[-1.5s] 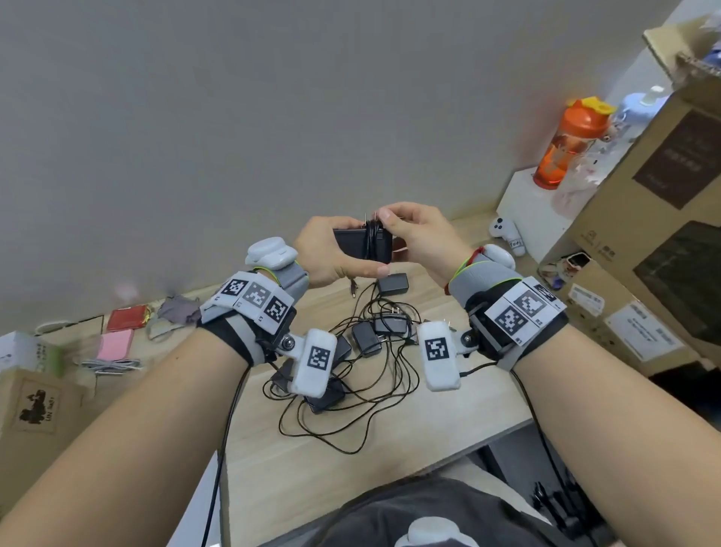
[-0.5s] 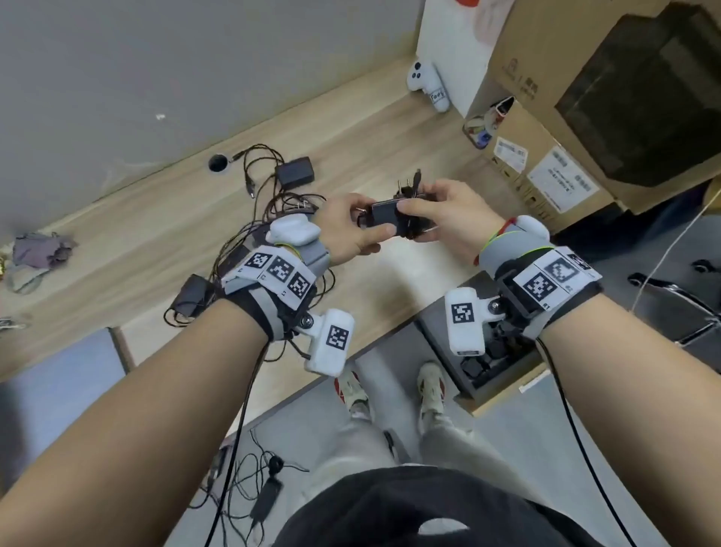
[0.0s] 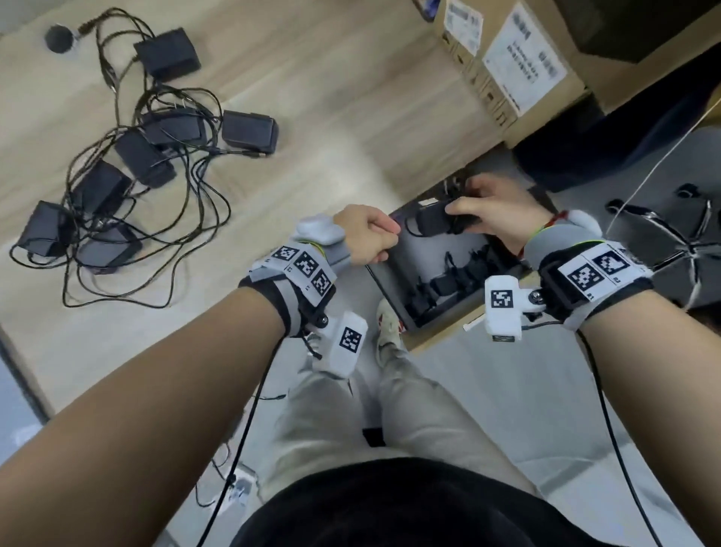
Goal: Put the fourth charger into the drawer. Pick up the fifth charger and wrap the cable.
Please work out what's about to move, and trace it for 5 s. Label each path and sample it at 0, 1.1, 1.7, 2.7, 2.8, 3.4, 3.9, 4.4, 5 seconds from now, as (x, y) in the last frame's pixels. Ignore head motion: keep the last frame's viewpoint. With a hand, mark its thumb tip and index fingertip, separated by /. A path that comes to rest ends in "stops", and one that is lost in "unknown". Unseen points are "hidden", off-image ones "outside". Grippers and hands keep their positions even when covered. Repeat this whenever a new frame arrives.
black charger with cable: (437, 217) (404, 274) (407, 273) (394, 276) (394, 276) (394, 276) hidden hidden hidden
black charger with cable: (249, 131) hidden hidden (217, 136) (219, 134) (141, 111) hidden hidden hidden
left hand: (391, 239)/(397, 236) (388, 285)/(381, 284) (394, 280)/(391, 279) (166, 239)/(145, 253) (150, 237)/(124, 248) (55, 119)/(34, 129) unknown
right hand: (444, 208)/(451, 194) (409, 272)/(412, 256) (416, 274)/(425, 251) (238, 164)/(244, 125) (238, 154)/(243, 112) (170, 146)/(170, 105) unknown

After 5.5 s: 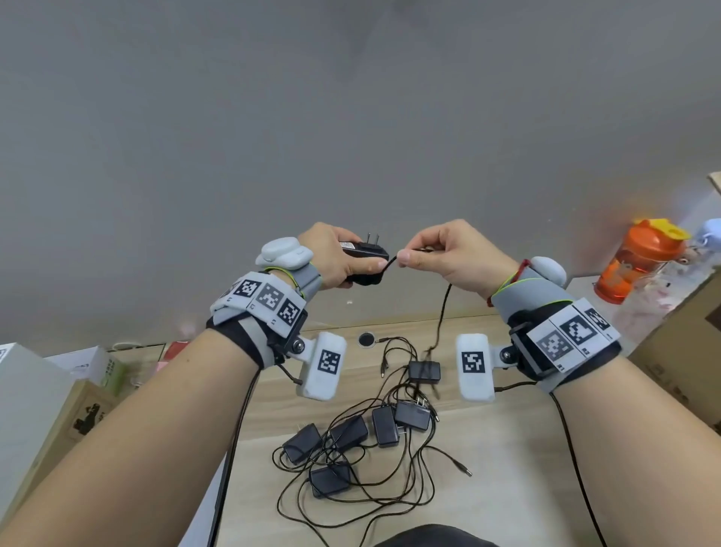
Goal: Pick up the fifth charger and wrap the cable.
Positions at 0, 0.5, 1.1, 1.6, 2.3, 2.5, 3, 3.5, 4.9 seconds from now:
black charger with cable: (365, 261) (380, 268) (367, 236) (346, 262) (372, 255) (367, 241) (344, 260) (364, 282) (354, 276)
left hand: (390, 259)/(372, 250) (405, 276)/(391, 267) (388, 233)/(364, 234) (368, 267)/(342, 261) (391, 264)/(368, 253) (386, 245)/(364, 239) (370, 264)/(339, 260) (383, 298)/(361, 281) (376, 278)/(363, 260)
right hand: (398, 254)/(403, 264) (399, 232)/(403, 244) (375, 258)/(368, 279) (363, 266)/(365, 284) (380, 231)/(396, 256) (375, 262)/(373, 283) (362, 289)/(365, 304) (378, 270)/(389, 268) (391, 237)/(398, 259)

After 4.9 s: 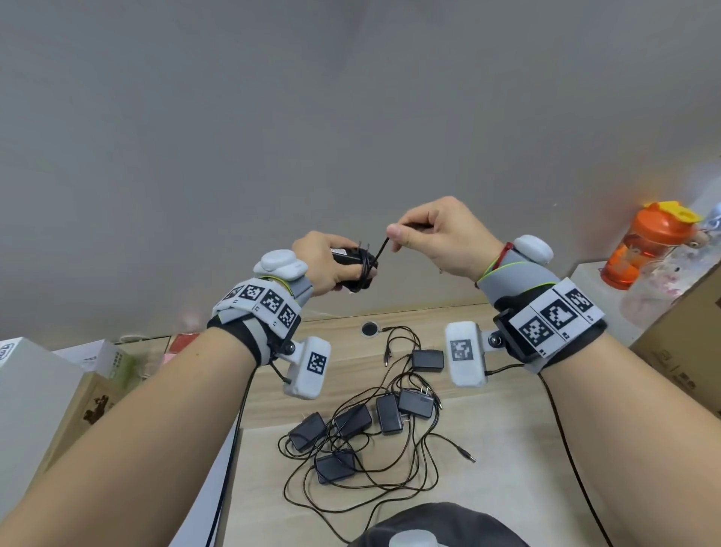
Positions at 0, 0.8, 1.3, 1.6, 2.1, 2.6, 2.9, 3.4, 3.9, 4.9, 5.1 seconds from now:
black charger with cable: (354, 266) (381, 236) (346, 247) (354, 253) (364, 243) (374, 243) (376, 249) (372, 258) (379, 269) (466, 428) (462, 442)
left hand: (376, 268)/(363, 250) (400, 231)/(397, 210) (366, 234)/(354, 228) (372, 249)/(366, 237) (365, 246)/(360, 225) (377, 249)/(371, 227) (375, 248)/(376, 235) (395, 234)/(383, 254) (399, 273)/(388, 273) (478, 455)/(469, 429) (482, 472)/(467, 438)
right hand: (390, 226)/(398, 248) (388, 246)/(390, 275) (370, 269)/(373, 283) (379, 252)/(370, 248) (376, 259)/(394, 236) (392, 242)/(402, 236) (389, 238)/(393, 226) (396, 238)/(403, 234) (395, 250)/(399, 248) (488, 400)/(494, 411) (484, 404)/(483, 412)

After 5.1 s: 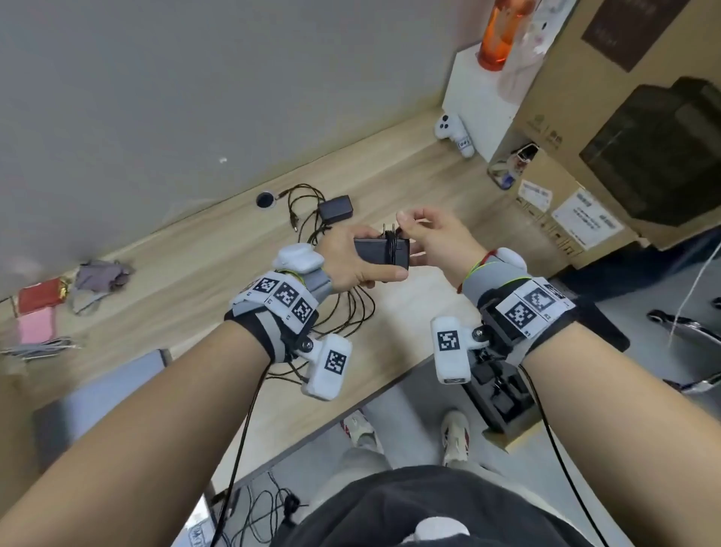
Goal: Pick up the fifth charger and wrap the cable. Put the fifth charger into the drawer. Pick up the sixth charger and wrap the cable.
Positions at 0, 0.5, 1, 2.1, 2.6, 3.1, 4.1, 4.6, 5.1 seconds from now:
black charger with cable: (383, 252) (531, 302) (552, 348) (513, 351) (518, 351) (540, 360) hidden hidden hidden
black charger with cable: (280, 335) (280, 335) (280, 335) (280, 335) (280, 335) (280, 335) (281, 335) (291, 335) (253, 279)
left hand: (407, 272)/(388, 252) (511, 309)/(498, 291) (525, 367)/(519, 354) (484, 382)/(487, 374) (493, 373)/(492, 369) (492, 344)/(494, 344) (279, 347)/(271, 328) (294, 353)/(280, 340) (278, 297)/(263, 287)
right hand: (396, 213)/(397, 223) (523, 290)/(520, 275) (550, 343)/(545, 329) (515, 350)/(516, 334) (518, 348)/(525, 335) (502, 330)/(504, 332) (291, 332)/(297, 332) (288, 322)/(288, 318) (253, 257)/(257, 271)

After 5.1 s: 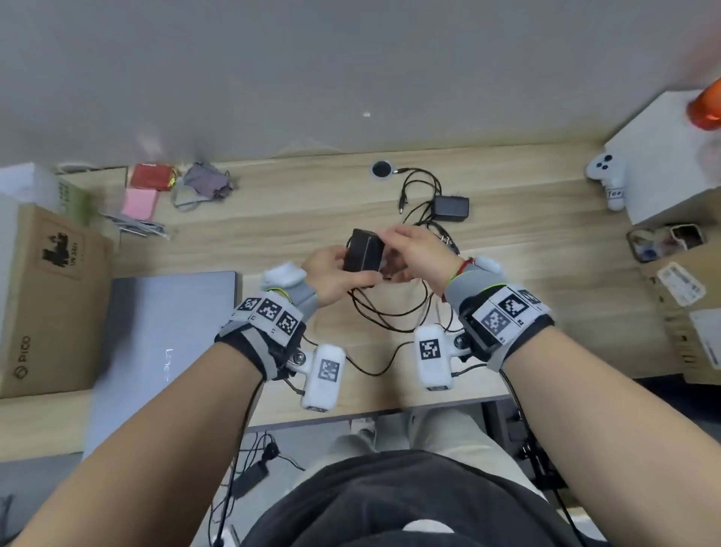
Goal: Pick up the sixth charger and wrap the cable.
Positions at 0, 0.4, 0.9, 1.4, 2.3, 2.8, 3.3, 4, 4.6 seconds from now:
black charger with cable: (363, 252) (341, 111) (305, 43) (318, 68) (335, 56) (320, 47) (348, 88) (328, 9) (334, 62)
left hand: (383, 281)/(367, 263) (372, 122)/(361, 126) (341, 11)/(315, 88) (365, 95)/(334, 95) (373, 21)/(357, 58) (373, 26)/(329, 46) (394, 103)/(358, 89) outside/(333, 7) (383, 73)/(343, 61)
right hand: (377, 231)/(373, 246) (374, 163)/(363, 177) (340, 135)/(354, 167) (365, 72)/(368, 96) (369, 49)/(359, 95) (372, 87)/(383, 120) (391, 21)/(413, 12) (358, 84)/(340, 110) (368, 68)/(388, 84)

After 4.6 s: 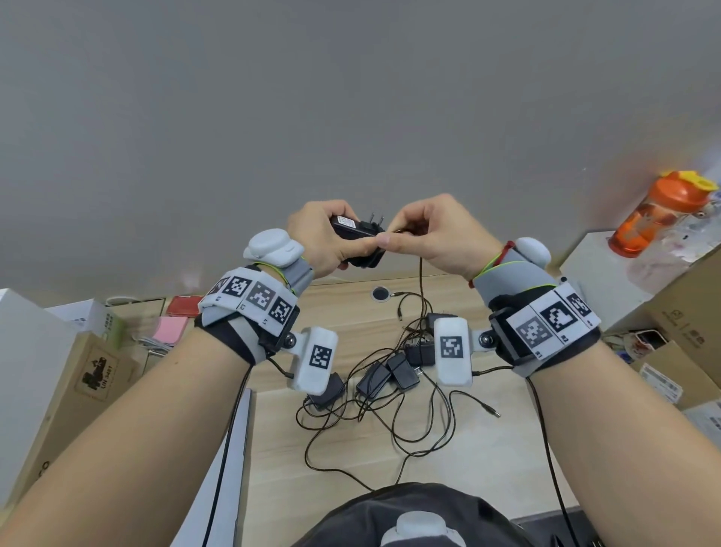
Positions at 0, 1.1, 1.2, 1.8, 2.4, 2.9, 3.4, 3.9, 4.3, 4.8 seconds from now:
black charger with cable: (358, 240) (351, 216) (347, 223) (380, 237) (342, 221) (369, 245) (362, 211) (340, 207) (347, 209) (365, 212)
left hand: (385, 240)/(359, 234) (378, 208)/(349, 212) (379, 216)/(346, 219) (398, 244)/(378, 233) (369, 214)/(339, 216) (395, 253)/(367, 241) (384, 199)/(361, 207) (352, 198)/(336, 193) (357, 200)/(351, 200) (359, 206)/(357, 192)
right hand: (376, 239)/(389, 246) (364, 250)/(357, 264) (364, 248)/(363, 263) (395, 206)/(397, 218) (360, 246)/(359, 260) (394, 207)/(396, 214) (377, 234)/(371, 255) (367, 237)/(373, 235) (372, 247)/(381, 240) (370, 223)/(378, 231)

